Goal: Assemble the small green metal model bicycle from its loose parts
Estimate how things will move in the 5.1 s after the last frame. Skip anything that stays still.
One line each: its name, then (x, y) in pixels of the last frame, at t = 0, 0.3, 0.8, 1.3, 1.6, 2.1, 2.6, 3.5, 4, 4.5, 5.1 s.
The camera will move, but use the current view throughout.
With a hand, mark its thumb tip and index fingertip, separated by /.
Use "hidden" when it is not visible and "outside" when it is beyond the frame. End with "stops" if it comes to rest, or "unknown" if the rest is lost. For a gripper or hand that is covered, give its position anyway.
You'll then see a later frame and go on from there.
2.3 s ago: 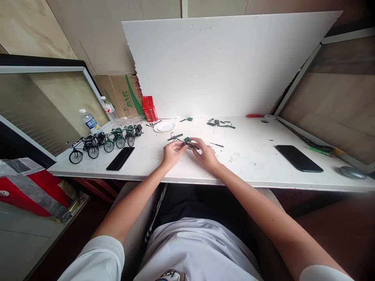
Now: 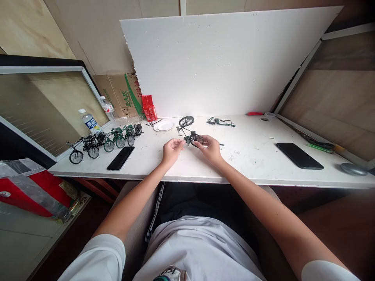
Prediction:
partly assembled green model bicycle: (189, 134) (189, 135) (188, 136) (188, 138) (188, 138) (188, 140) (188, 141) (195, 136) (187, 123) (187, 121) (185, 138)
left hand: (186, 142)/(183, 142) (189, 145)/(187, 143) (189, 146)/(186, 145) (189, 146)/(187, 146) (188, 146)/(187, 148) (188, 145)/(187, 149) (188, 146)/(188, 148) (134, 155)/(129, 153) (128, 147)/(124, 155) (147, 146)/(148, 146) (162, 162)/(159, 159)
right hand: (193, 141)/(196, 139) (192, 143)/(194, 140) (190, 148)/(193, 141) (190, 145)/(193, 141) (190, 144)/(191, 148) (191, 145)/(188, 146) (190, 147)/(189, 148) (194, 145)/(196, 146) (185, 131)/(188, 133) (184, 129)/(188, 131) (184, 144)/(186, 148)

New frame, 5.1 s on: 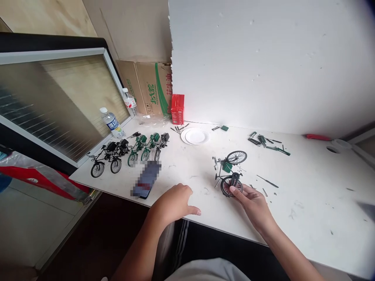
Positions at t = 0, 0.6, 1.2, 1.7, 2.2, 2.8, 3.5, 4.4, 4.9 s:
partly assembled green model bicycle: (230, 174) (234, 181) (229, 184) (228, 181) (229, 177) (225, 177) (215, 173) stops
left hand: (202, 213)/(194, 199) (204, 213)/(198, 197) (222, 190)/(220, 188) (223, 195)/(220, 186) (226, 190)/(223, 181) (223, 192)/(218, 182) (217, 187)/(212, 179) stops
right hand: (231, 188)/(227, 186) (238, 194)/(233, 193) (236, 199)/(228, 195) (233, 196)/(225, 192) (234, 194)/(227, 187) (243, 195)/(236, 181) (265, 179)/(258, 179) (246, 189)/(249, 188) (247, 188)/(248, 186)

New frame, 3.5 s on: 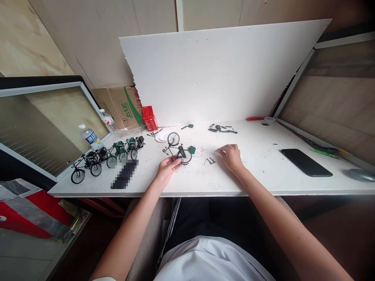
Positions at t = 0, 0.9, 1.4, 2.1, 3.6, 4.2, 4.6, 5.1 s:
tiny thin metal rod part: (206, 161) (206, 161) (205, 161) (205, 157) (194, 164) stops
left hand: (180, 160)/(178, 158) (181, 161)/(178, 156) (182, 162)/(180, 156) (183, 162)/(180, 158) (187, 164)/(184, 157) stops
right hand: (218, 150)/(216, 153) (207, 161)/(210, 160) (207, 160)/(209, 159) (208, 156)/(206, 156) (201, 163)/(194, 165) stops

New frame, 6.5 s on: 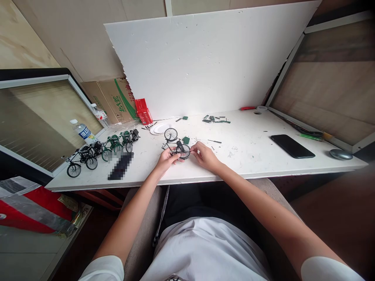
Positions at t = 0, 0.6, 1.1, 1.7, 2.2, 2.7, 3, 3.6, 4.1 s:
partly assembled green model bicycle: (177, 145) (177, 145) (177, 145) (176, 145) (176, 145) (176, 146) (175, 145) (179, 142) (183, 136)
tiny thin metal rod part: (189, 151) (190, 151) (190, 151) (188, 152) (188, 152) (188, 153) (188, 152) (192, 149) (194, 143)
left hand: (183, 154)/(178, 149) (183, 153)/(178, 148) (183, 153)/(178, 149) (181, 153)/(176, 149) (179, 154)/(175, 149) (180, 153)/(176, 149) (180, 153)/(176, 149) (184, 149)/(182, 146) (187, 143)/(185, 141)
right hand: (193, 152)/(191, 152) (192, 152)/(191, 152) (192, 152)/(191, 152) (192, 152)/(190, 153) (193, 151)/(190, 154) (193, 153)/(189, 156) (192, 153)/(188, 155) (198, 149)/(193, 150) (198, 144)/(194, 144)

